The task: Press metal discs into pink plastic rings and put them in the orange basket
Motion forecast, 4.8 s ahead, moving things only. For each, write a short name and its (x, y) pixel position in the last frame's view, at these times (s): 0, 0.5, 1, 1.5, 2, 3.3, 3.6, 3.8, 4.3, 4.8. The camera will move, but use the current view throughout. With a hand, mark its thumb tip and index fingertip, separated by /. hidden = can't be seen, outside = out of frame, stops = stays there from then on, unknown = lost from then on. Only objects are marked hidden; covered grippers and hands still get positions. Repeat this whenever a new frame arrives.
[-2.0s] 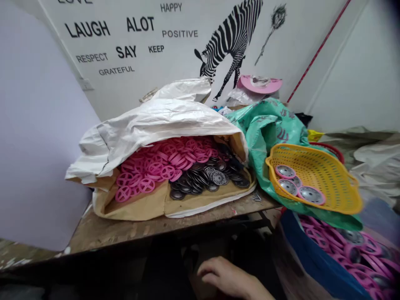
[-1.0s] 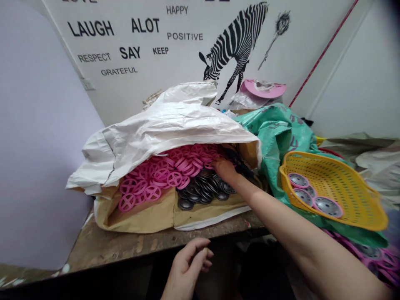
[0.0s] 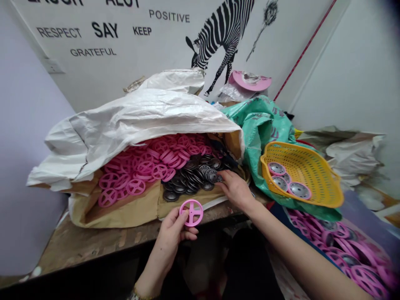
pink plastic ring: (191, 212) (191, 215) (195, 208) (205, 211) (211, 216) (257, 204) (289, 164) (289, 167) (299, 175) (299, 175)
gray metal disc: hidden hidden (219, 182) (209, 212) (212, 222) (256, 206) (289, 164) (289, 167) (299, 174) (299, 174)
left hand: (193, 210)/(192, 212) (192, 211)/(191, 213) (195, 206)/(195, 204) (209, 213)/(208, 208) (210, 217)/(214, 216) (230, 231)/(225, 210) (221, 235)/(223, 223) (219, 237)/(221, 225) (215, 236)/(219, 225) (186, 198)/(190, 193)
right hand: (217, 183)/(215, 177) (216, 177)/(218, 174) (221, 180)/(228, 184) (212, 208)/(217, 208) (215, 217)/(213, 215) (263, 198)/(260, 199) (293, 160)/(295, 157) (289, 162)/(291, 155) (222, 164)/(223, 164) (223, 163)/(224, 162)

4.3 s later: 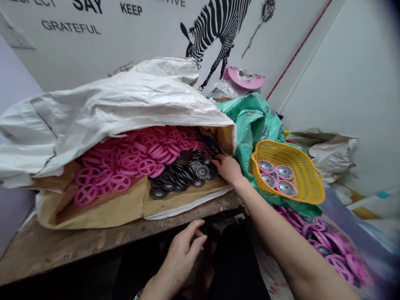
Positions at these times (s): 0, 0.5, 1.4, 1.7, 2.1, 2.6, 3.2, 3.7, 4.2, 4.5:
pink plastic ring: hidden hidden (178, 185) (191, 203) (193, 215) (201, 230) (206, 241) (204, 233) (270, 176) (270, 161)
gray metal disc: hidden (214, 160) (212, 191) (203, 203) (208, 210) (202, 236) (207, 249) (205, 237) (270, 177) hidden
left hand: (203, 236)/(207, 223) (173, 197)/(178, 191) (170, 196)/(175, 196) (189, 217)/(192, 213) (189, 220)/(189, 222) (197, 236)/(199, 230) (207, 241)/(209, 239) (203, 242)/(205, 228) (203, 237)/(206, 224) (191, 221)/(193, 211)
right hand: (212, 160)/(213, 160) (214, 159)/(215, 159) (217, 187)/(216, 190) (208, 198)/(207, 201) (213, 207)/(211, 210) (205, 230)/(202, 224) (209, 239)/(209, 239) (207, 241)/(205, 233) (270, 179)/(268, 172) (273, 161)/(280, 154)

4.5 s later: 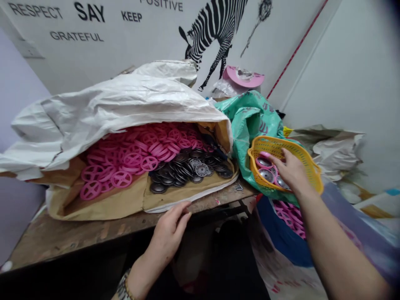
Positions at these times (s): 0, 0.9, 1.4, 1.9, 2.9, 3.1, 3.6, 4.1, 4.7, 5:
pink plastic ring: hidden hidden (192, 202) (171, 217) (171, 220) (172, 220) (180, 220) (185, 228) (193, 231) (195, 232)
gray metal disc: hidden hidden hidden hidden (194, 166) (196, 175) (187, 220) (189, 229) (196, 231) (197, 231)
left hand: (187, 213)/(190, 203) (163, 161)/(164, 164) (189, 214)/(198, 207) (179, 214)/(179, 209) (179, 219)/(178, 211) (179, 219)/(179, 211) (186, 222)/(186, 212) (189, 230)/(193, 223) (198, 237)/(200, 226) (198, 238)/(200, 223)
right hand: (270, 155)/(277, 149) (225, 216)/(218, 212) (198, 194)/(195, 190) (187, 196)/(185, 195) (197, 172)/(195, 172) (202, 173)/(202, 174) (193, 212)/(197, 217) (193, 225)/(190, 221) (197, 225)/(198, 227) (199, 233)/(198, 229)

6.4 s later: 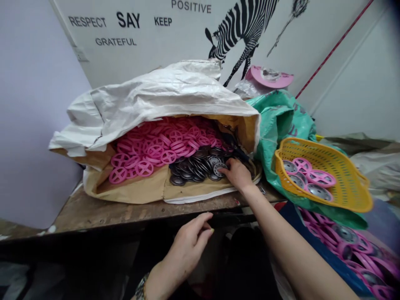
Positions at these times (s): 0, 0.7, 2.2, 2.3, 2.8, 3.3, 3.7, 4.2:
gray metal disc: (221, 169) (229, 192) (221, 217) (222, 217) (215, 229) (215, 241) (211, 256) (217, 258)
pink plastic ring: hidden hidden (209, 214) (209, 216) (213, 226) (215, 235) (211, 250) (217, 258)
left hand: (209, 229)/(213, 216) (191, 152)/(191, 154) (207, 232)/(212, 224) (203, 224)/(202, 210) (214, 230)/(215, 223) (214, 234)/(215, 242) (214, 243)/(214, 254) (227, 276)/(225, 261)
right hand: (221, 168)/(225, 167) (231, 186)/(234, 186) (228, 212)/(228, 215) (228, 213)/(228, 217) (220, 226)/(221, 216) (217, 238)/(217, 241) (213, 251)/(216, 253) (225, 265)/(224, 265)

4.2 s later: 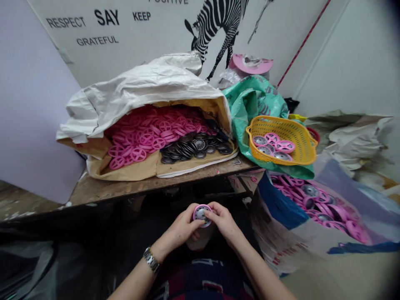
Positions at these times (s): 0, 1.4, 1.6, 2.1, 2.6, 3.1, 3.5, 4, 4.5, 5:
gray metal disc: (202, 215) (270, 142) stops
pink plastic ring: (202, 215) (270, 142) stops
pink plastic ring: hidden hidden hidden hidden (187, 160) (183, 184) (181, 190) (183, 191) (182, 185) (189, 188)
gray metal disc: hidden hidden hidden hidden hidden hidden (197, 145) (197, 146) (196, 168) (192, 189)
left hand: (206, 219)/(206, 213) (204, 216)/(209, 210) (186, 180)/(191, 175) (170, 139)/(173, 142) (183, 167)/(190, 164) (183, 182)/(187, 182) (181, 186)/(184, 190) (184, 187)/(186, 190) (184, 182)/(185, 184) (191, 191)/(193, 185)
right hand: (203, 211)/(205, 214) (276, 132)/(283, 125) (252, 149)/(252, 144) (213, 195)/(207, 196) (213, 171)/(206, 174) (187, 175)/(184, 177) (197, 146)/(195, 145) (201, 144)/(201, 147) (200, 164)/(205, 166) (197, 183)/(198, 188)

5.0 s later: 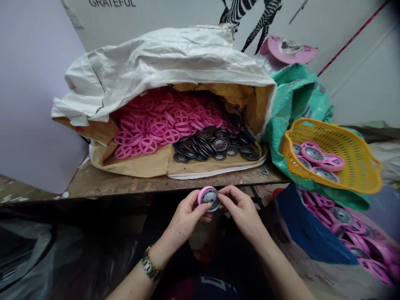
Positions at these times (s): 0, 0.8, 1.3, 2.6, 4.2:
pink plastic ring: (207, 197) (211, 203) (207, 201) (216, 212) (347, 164)
gray metal disc: (211, 200) (213, 206) (223, 202) (217, 218) hidden
left hand: (211, 204)/(211, 193) (213, 208)/(214, 201) (204, 198)/(209, 200) (217, 214)/(218, 215) (222, 239)/(224, 220)
right hand: (218, 194)/(218, 199) (215, 204)/(219, 195) (224, 200)/(227, 204) (218, 213)/(217, 212) (328, 152)/(338, 140)

